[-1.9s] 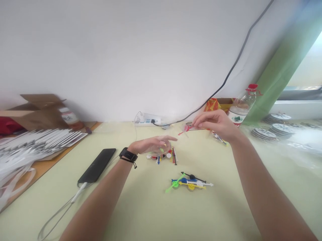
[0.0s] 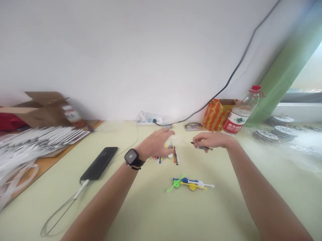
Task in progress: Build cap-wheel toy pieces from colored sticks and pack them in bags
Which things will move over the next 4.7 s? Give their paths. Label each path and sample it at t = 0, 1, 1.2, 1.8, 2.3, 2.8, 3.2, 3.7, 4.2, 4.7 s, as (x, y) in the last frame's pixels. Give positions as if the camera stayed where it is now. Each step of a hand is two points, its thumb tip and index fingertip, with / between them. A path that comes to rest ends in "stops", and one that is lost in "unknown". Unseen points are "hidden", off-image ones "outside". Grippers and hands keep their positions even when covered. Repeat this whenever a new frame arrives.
clear plastic bag: (168, 143) (171, 145) (170, 145) (173, 146) (174, 146) (188, 140) (166, 122) (167, 131) (176, 146) (183, 150)
red arrow stick with round hub: hidden hidden hidden (169, 150) (169, 151) (180, 153) (168, 136) (171, 143) (178, 149) (185, 157)
black arrow stick with round hub: (202, 146) (190, 139) (188, 139) (183, 138) (175, 142) (177, 144) (162, 132) (166, 138) (175, 147) (181, 151)
green arrow stick with round hub: (177, 183) (177, 183) (177, 183) (177, 183) (177, 183) (177, 183) (177, 183) (176, 182) (178, 160) (201, 124)
left hand: (172, 149)/(176, 136) (176, 152)/(182, 140) (175, 150)/(182, 141) (175, 140)/(184, 142) (175, 134)/(186, 141) (182, 149)/(188, 148) (176, 135)/(175, 129) (176, 148)/(175, 140) (182, 159)/(182, 156) (189, 162)/(189, 154)
right hand: (196, 148)/(198, 150) (190, 142)/(189, 142) (191, 138)/(187, 137) (188, 132)/(186, 130) (190, 138)/(183, 125) (199, 123)/(192, 116) (192, 151)/(189, 150) (185, 184)/(185, 177) (184, 154)/(179, 159) (208, 120)/(207, 122)

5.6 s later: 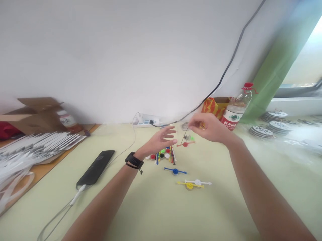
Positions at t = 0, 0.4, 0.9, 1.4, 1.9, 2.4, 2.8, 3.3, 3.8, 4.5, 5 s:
clear plastic bag: (186, 137) (181, 139) (174, 127) (165, 127) (166, 133) (174, 146) (175, 146) (175, 144) (167, 131) (172, 143) (176, 148)
red arrow stick with round hub: (186, 144) (182, 146) (174, 140) (168, 138) (171, 144) (174, 152) (175, 152) (175, 148) hidden hidden (176, 154)
black arrow stick with round hub: (184, 137) (176, 142) (168, 136) (161, 135) (165, 139) (170, 145) (171, 145) (170, 142) (164, 139) hidden hidden
green arrow stick with round hub: (189, 139) (182, 142) (173, 136) (167, 135) (171, 140) (175, 147) (176, 147) (176, 144) (169, 138) (173, 145) (177, 149)
blue arrow stick with round hub: (175, 171) (175, 171) (175, 171) (175, 170) (171, 167) (183, 127) (180, 140) (181, 144) (173, 136) (178, 146) (181, 151)
yellow arrow stick with round hub: (189, 186) (189, 186) (189, 186) (189, 186) (189, 186) (189, 186) (189, 186) (189, 186) (189, 186) (187, 177) (187, 129)
white arrow stick with round hub: (198, 183) (198, 183) (198, 183) (198, 183) (198, 183) (198, 183) (198, 183) (198, 183) (198, 183) (189, 182) (184, 132)
left hand: (177, 143)/(177, 127) (177, 148)/(176, 129) (177, 143)/(177, 142) (173, 143)/(169, 140) (173, 149)/(172, 144) (178, 156)/(176, 150) (178, 155)/(169, 152) (178, 151)/(179, 146) (177, 144)/(176, 145) (178, 152)/(174, 154) (181, 158)/(176, 157)
right hand: (192, 125)/(191, 127) (188, 132)/(186, 134) (188, 120)/(187, 117) (174, 176)/(173, 171) (170, 162)/(161, 161) (186, 121)/(183, 120) (182, 131)/(181, 133) (183, 133)/(182, 135) (181, 151)/(182, 149) (189, 173)/(186, 177) (189, 126)/(187, 127)

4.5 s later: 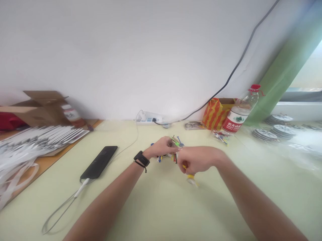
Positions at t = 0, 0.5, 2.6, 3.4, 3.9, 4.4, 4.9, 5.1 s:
clear plastic bag: (176, 141) (179, 147) hidden (182, 144) (184, 145) (182, 144) (181, 147) (180, 148)
green arrow stick with round hub: (177, 143) (180, 148) hidden (182, 144) (183, 146) (182, 145) (180, 148) (180, 150)
blue arrow stick with round hub: (181, 145) (184, 150) hidden (188, 146) (190, 147) (188, 145) (187, 150) (187, 152)
yellow arrow stick with round hub: (190, 176) (193, 128) hidden (181, 140) (182, 141) hidden hidden hidden
white arrow stick with round hub: (192, 181) (189, 131) (190, 115) (183, 135) hidden hidden hidden hidden
left hand: (182, 151)/(177, 153) (185, 157)/(179, 156) unknown
right hand: (192, 172)/(190, 176) (195, 126)/(193, 126) (198, 113)/(193, 112) (189, 136)/(187, 132) (189, 133)/(186, 134) (189, 136)/(183, 132) (188, 140)/(183, 135) (189, 143)/(184, 139)

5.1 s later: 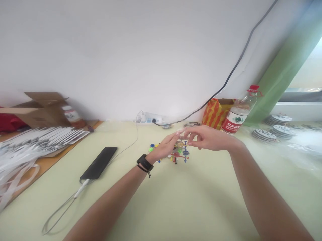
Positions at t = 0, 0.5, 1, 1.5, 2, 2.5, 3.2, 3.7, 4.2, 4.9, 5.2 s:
clear plastic bag: (179, 149) (178, 149) (181, 151) (178, 177) (180, 181) (179, 181) (177, 186) (179, 185) (180, 182) (177, 179) (176, 179)
red arrow stick with round hub: (177, 155) (177, 154) (180, 159) (178, 192) (180, 197) (178, 194) (176, 200) (179, 198) (180, 194) (177, 189) (176, 188)
black arrow stick with round hub: hidden hidden hidden (170, 185) (170, 190) (170, 185) (168, 191) (170, 191) (170, 187) (169, 182) (168, 182)
green arrow stick with round hub: (179, 151) (178, 150) (181, 154) (179, 183) (180, 188) (179, 184) (177, 192) (179, 189) (179, 185) (177, 181) (176, 181)
blue arrow stick with round hub: (186, 153) (185, 151) (188, 155) (185, 182) (188, 187) (186, 184) (185, 192) (187, 188) (187, 184) (184, 180) (184, 179)
yellow arrow stick with round hub: hidden hidden hidden (177, 176) (178, 181) (177, 178) (177, 183) (178, 182) (177, 178) hidden hidden
left hand: (181, 133)/(188, 133) (180, 132)/(188, 135) (181, 138)/(183, 140) (170, 156)/(172, 158) (172, 162)/(173, 160) (169, 157)/(171, 161) (176, 164)/(176, 165) (175, 164)/(175, 165) (173, 163)/(173, 161) stops
right hand: (188, 144)/(184, 140) (193, 143)/(190, 144) (188, 135)/(190, 119) (186, 163)/(183, 163) (187, 163)/(182, 159) (186, 162)/(185, 163) (181, 164)/(181, 168) (182, 162)/(184, 166) (185, 162)/(183, 161) stops

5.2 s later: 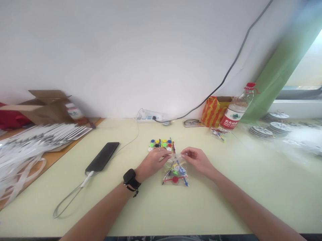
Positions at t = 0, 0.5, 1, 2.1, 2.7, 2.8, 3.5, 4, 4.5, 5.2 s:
clear plastic bag: (175, 171) (175, 171) (174, 171) (174, 168) (173, 174) (174, 175) (178, 180) (194, 185) (214, 163) (230, 146)
red arrow stick with round hub: (175, 179) (174, 179) (174, 178) (174, 176) (173, 183) (173, 186) (177, 188) (194, 196) hidden hidden
black arrow stick with round hub: (167, 174) (167, 173) (167, 172) (166, 171) (165, 177) (165, 179) (169, 181) (185, 187) hidden hidden
green arrow stick with round hub: (175, 173) (175, 172) (175, 171) (175, 170) (173, 176) (173, 178) (178, 180) (193, 187) hidden hidden
blue arrow stick with round hub: (182, 171) (182, 171) (182, 171) (181, 168) (180, 175) (181, 178) (186, 181) (201, 187) hidden hidden
yellow arrow stick with round hub: hidden hidden hidden hidden (172, 169) (172, 171) (177, 175) (191, 179) hidden hidden
left hand: (170, 156)/(174, 155) (170, 156)/(172, 159) (170, 157)/(173, 159) (169, 157)/(170, 154) (171, 158)/(169, 163) (171, 160)/(170, 165) (176, 163)/(172, 168) (170, 156)/(163, 166) stops
right hand: (181, 156)/(181, 156) (182, 156)/(182, 157) (182, 156)/(181, 156) (184, 154)/(179, 154) (182, 157)/(177, 156) (180, 158)/(177, 164) (181, 166)/(182, 169) (193, 169)/(194, 173) (211, 142)/(209, 145) (215, 148)/(212, 146)

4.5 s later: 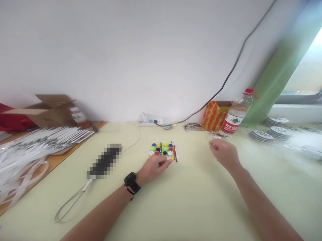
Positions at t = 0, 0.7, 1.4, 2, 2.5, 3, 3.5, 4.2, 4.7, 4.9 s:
clear plastic bag: (215, 167) (231, 150) (228, 150) stops
left hand: (170, 161)/(164, 170) (171, 161)/(165, 169) (180, 181)/(184, 180) (178, 177)/(182, 176) (179, 181)/(180, 178) (177, 180)/(179, 179) (174, 178)/(179, 178) (177, 178)/(181, 177) stops
right hand: (211, 146)/(209, 149) (216, 152)/(213, 150) (176, 175)/(171, 161) (173, 170)/(170, 167) (172, 173)/(169, 168) (173, 174)/(169, 171) (173, 174)/(170, 173) stops

